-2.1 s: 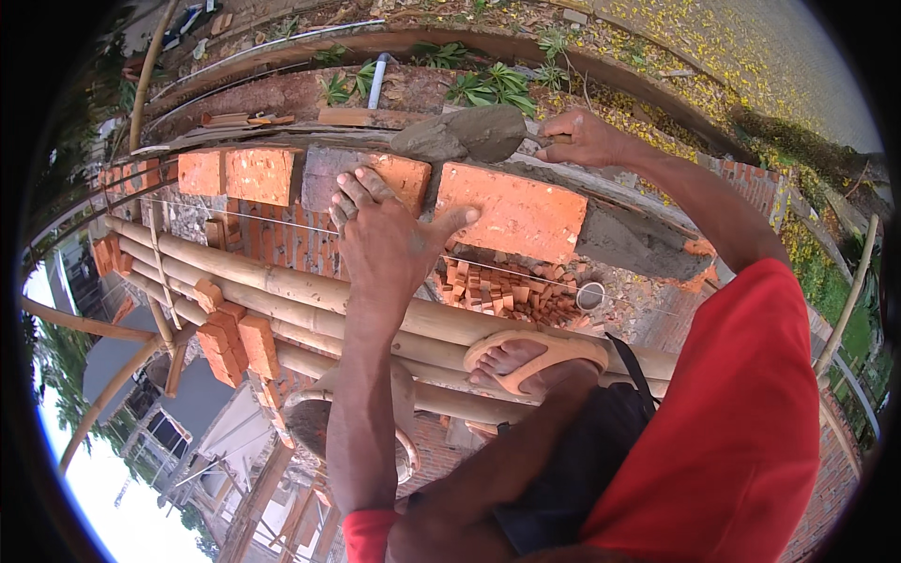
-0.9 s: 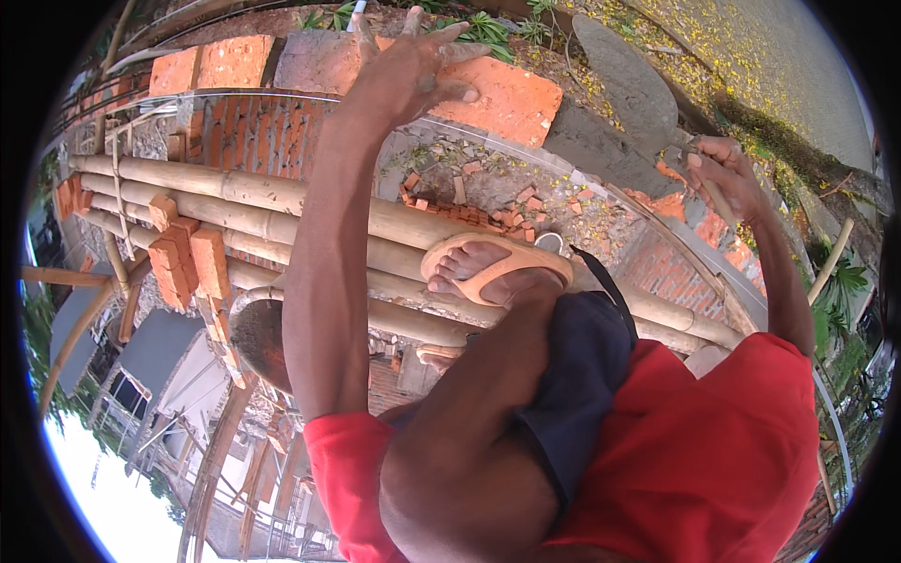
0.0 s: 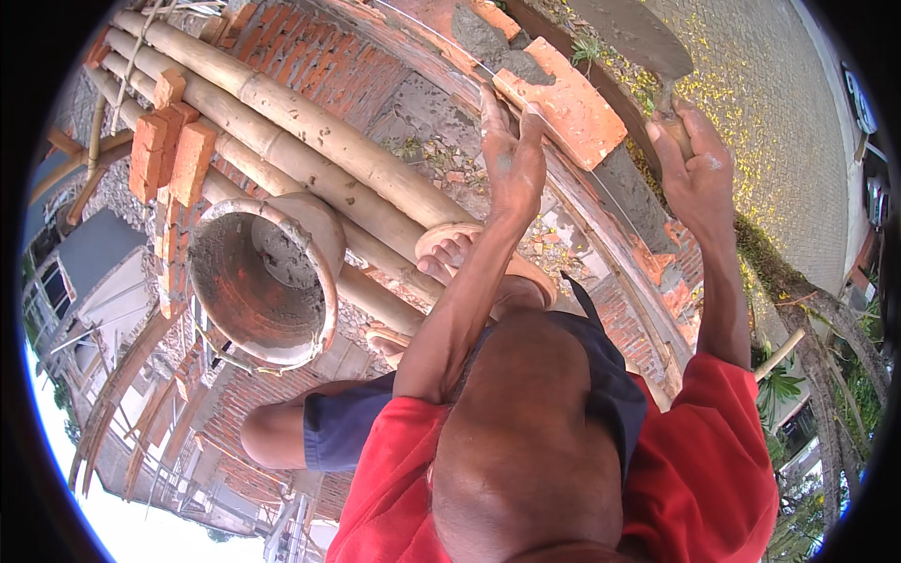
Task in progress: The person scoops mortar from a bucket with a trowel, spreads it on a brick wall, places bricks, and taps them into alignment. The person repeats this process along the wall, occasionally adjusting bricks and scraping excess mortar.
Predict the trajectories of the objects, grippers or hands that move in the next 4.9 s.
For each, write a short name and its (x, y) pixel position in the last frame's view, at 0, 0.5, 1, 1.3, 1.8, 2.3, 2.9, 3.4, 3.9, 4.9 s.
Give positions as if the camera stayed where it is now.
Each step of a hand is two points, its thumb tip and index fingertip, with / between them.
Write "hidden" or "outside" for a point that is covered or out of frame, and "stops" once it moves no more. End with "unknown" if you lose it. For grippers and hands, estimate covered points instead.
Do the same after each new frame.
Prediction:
steel trowel with wooden handle: (645, 39) (592, 41) outside (580, 17) (582, 22) outside (461, 107) (544, 192) (463, 114) (490, 138)
mortar-stained bucket: (268, 279) (268, 279) (268, 279) (268, 279) (268, 279) (268, 279) (268, 279) (268, 279) (268, 279) (282, 264)
left hand: (534, 107)/(493, 81) (541, 109)/(502, 89) (472, 92)/(487, 64) (477, 93)/(497, 62) (470, 88)/(481, 60) (399, 127)/(399, 104) (139, 213)/(131, 170) (101, 231)/(85, 203) (128, 340)/(115, 322) (215, 330)/(241, 321)
right hand: (656, 131)/(667, 104) (676, 73)/(669, 48) (661, 11)/outside (679, 24)/(660, 0) (675, 32)/(658, 6) (665, 56)/(660, 27) (479, 152)/(505, 137) (540, 232)/(558, 219) (463, 149)/(477, 137) (512, 192)/(526, 190)

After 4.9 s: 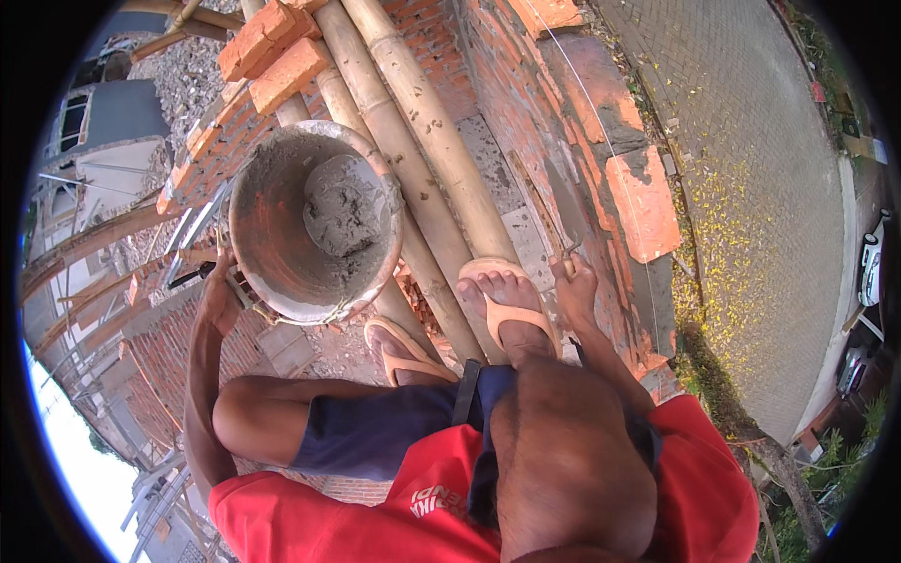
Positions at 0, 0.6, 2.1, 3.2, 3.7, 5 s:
steel trowel with wooden handle: (556, 204) (585, 229) (599, 118) (625, 9) (638, 39) (619, 51)
mortar-stained bucket: (315, 221) (323, 221) (324, 202) (332, 185) (338, 180) (336, 174)
left hand: (219, 245)/(247, 252) (218, 226)/(257, 224) (223, 201)/(254, 216) (216, 203)/(246, 219) (213, 200)/(244, 213) (213, 231)/(240, 247)
right hand: (554, 257)/(565, 261) (588, 281)/(595, 275) (649, 161)/(654, 202) (678, 62)/(686, 53) (700, 82)/(705, 65) (668, 37)/(675, 35)

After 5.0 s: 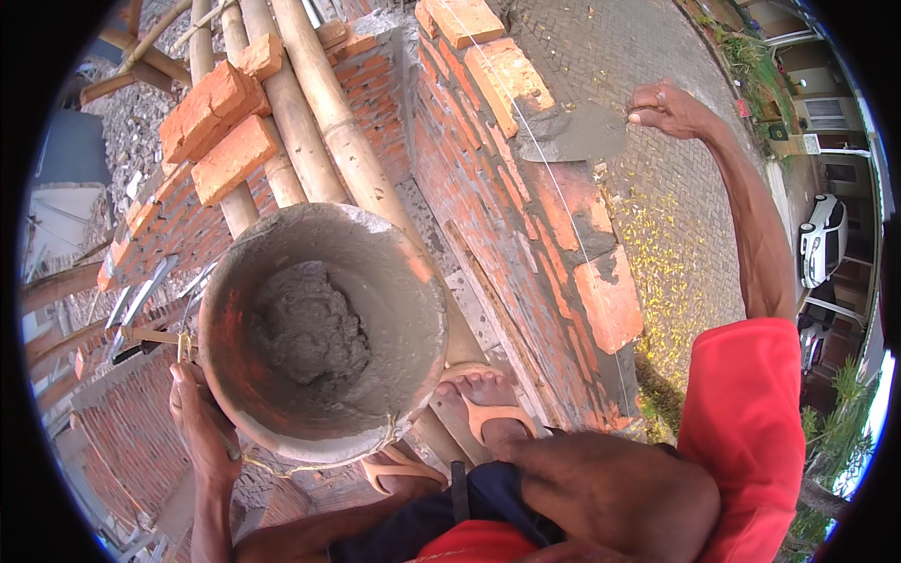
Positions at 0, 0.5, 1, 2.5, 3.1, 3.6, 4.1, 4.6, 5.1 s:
steel trowel with wooden handle: (580, 135) (541, 74) (533, 47) (508, 182) (588, 49) (554, 34) (548, 31) (557, 86) (551, 93)
mortar-stained bucket: (322, 334) (325, 336) (326, 335) (340, 337) (342, 327) (340, 330) stops
left hand: (173, 365)/(206, 382) (177, 373)/(213, 387) (181, 382)/(220, 390) (209, 365)/(258, 356) (206, 366)/(249, 366) (203, 370)/(247, 354) (198, 374)/(244, 357) (200, 378)/(244, 361) (197, 379)/(237, 355)
right hand: (632, 120)/(637, 115) (596, 66)/(613, 68) (587, 42)/(612, 54) (574, 206)/(584, 216) (637, 98)/(643, 87) (615, 73)/(621, 60) (604, 69)/(615, 64) (606, 111)/(614, 119) (601, 111)/(612, 131)

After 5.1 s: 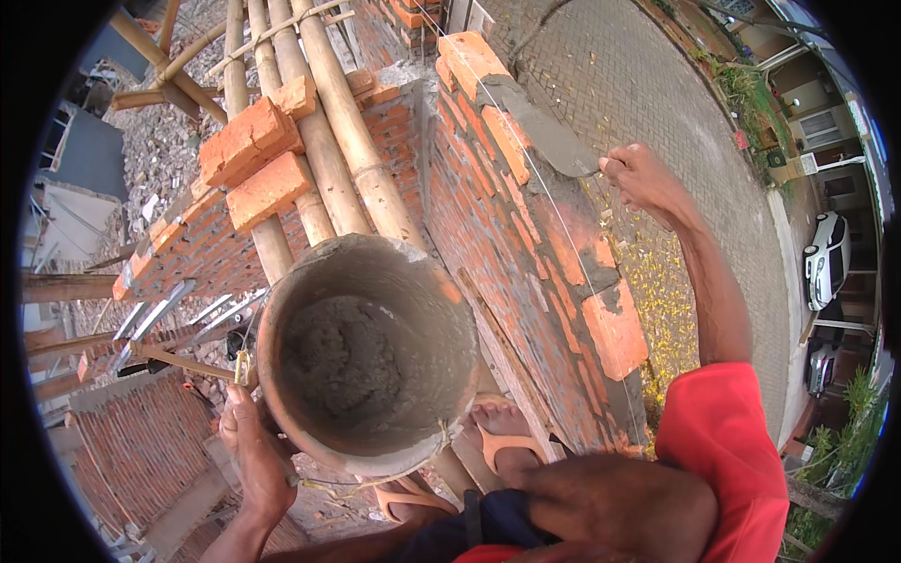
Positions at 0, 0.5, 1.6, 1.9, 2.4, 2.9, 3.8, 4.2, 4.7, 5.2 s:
steel trowel with wooden handle: (558, 144) (575, 133) (393, 329) (412, 376) (630, 327) (622, 363) (578, 411) (430, 370) (407, 407) (570, 448)
mortar-stained bucket: (367, 355) (367, 357) (361, 342) (369, 334) (356, 331) (340, 325) (356, 324) (398, 362) (395, 350) (331, 344)
left hand: (229, 382)/(268, 367) (225, 389)/(266, 374) (234, 391)/(268, 363) (249, 386)/(277, 361) (220, 368)/(239, 342) (202, 359)/(228, 331) (232, 366)/(260, 336) (292, 419)/(327, 425) (279, 406)/(309, 393) (326, 463)/(342, 441)
right hand: (602, 158)/(612, 176) (607, 193)/(612, 212) (474, 366)/(474, 337) (481, 402)/(478, 375) (661, 365)/(656, 389) (604, 423)/(612, 424) (591, 466)/(599, 457) (478, 405)/(489, 392) (466, 423)/(490, 421) (610, 490)/(606, 499)

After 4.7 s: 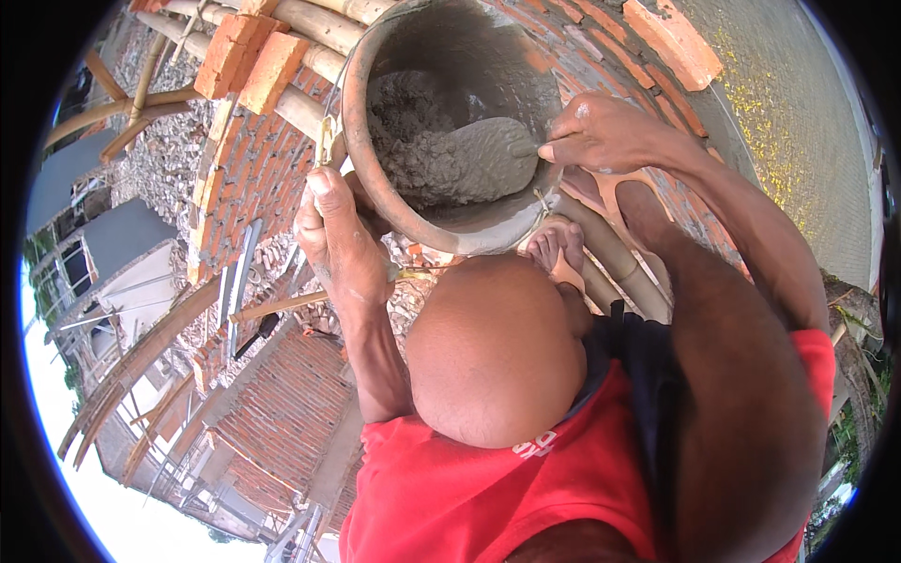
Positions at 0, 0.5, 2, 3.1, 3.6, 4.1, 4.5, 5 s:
steel trowel with wooden handle: (479, 160) (681, 168) (769, 196) (755, 168) (810, 246) (725, 225) (639, 236) (644, 240)
mortar-stained bucket: (450, 124) (377, 130) (401, 181) stops
red clay brick: (225, 55) (225, 55) (225, 55) (225, 55) (228, 49) (222, 66) outside (752, 144)
left hand: (314, 172)/(355, 166) (367, 187)/(394, 178) (746, 306)/(715, 280) (211, 231)/(218, 229) (242, 81)/(196, 75) (216, 72)/(189, 85) outside (714, 160)/(749, 113)
right hand: (550, 152)/(579, 153) (743, 221)/(742, 244) (782, 234)/(786, 232) (784, 191)/(782, 213) (812, 202)/(807, 223) (744, 294)/(741, 297) (674, 291)/(672, 290) (672, 292)/(663, 285)

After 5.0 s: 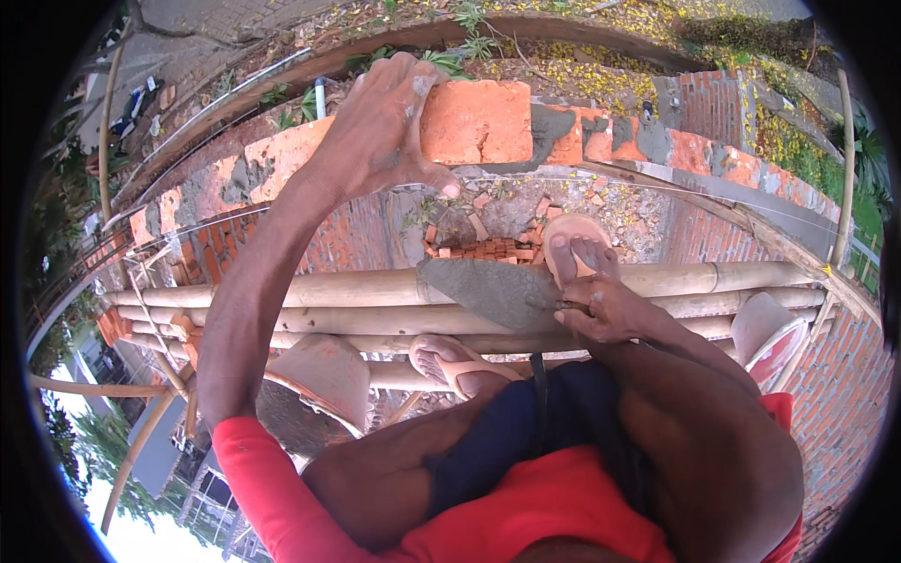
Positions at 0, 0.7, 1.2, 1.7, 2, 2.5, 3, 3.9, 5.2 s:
steel trowel with wooden handle: (500, 294) (496, 283) (570, 115) (536, 115) (530, 127) (553, 102) (560, 53) (432, 88) (471, 48)
red clay brick: (465, 122) (451, 138) stops
left hand: (454, 193)/(441, 74) (422, 144)/(432, 89) (377, 189)/(388, 121) (379, 169)/(405, 135) (383, 177)/(404, 141) (412, 184)/(414, 135) (424, 192)/(428, 135) (451, 189)/(481, 156) (183, 170)/(203, 141)
right hand: (561, 320)/(561, 306) (576, 323)/(572, 299) (638, 266)/(644, 220) (630, 235)/(629, 192) (632, 229)/(630, 186) (652, 209)/(646, 164) (656, 173)/(653, 138) (511, 83)/(503, 77) (603, 72)/(597, 79)

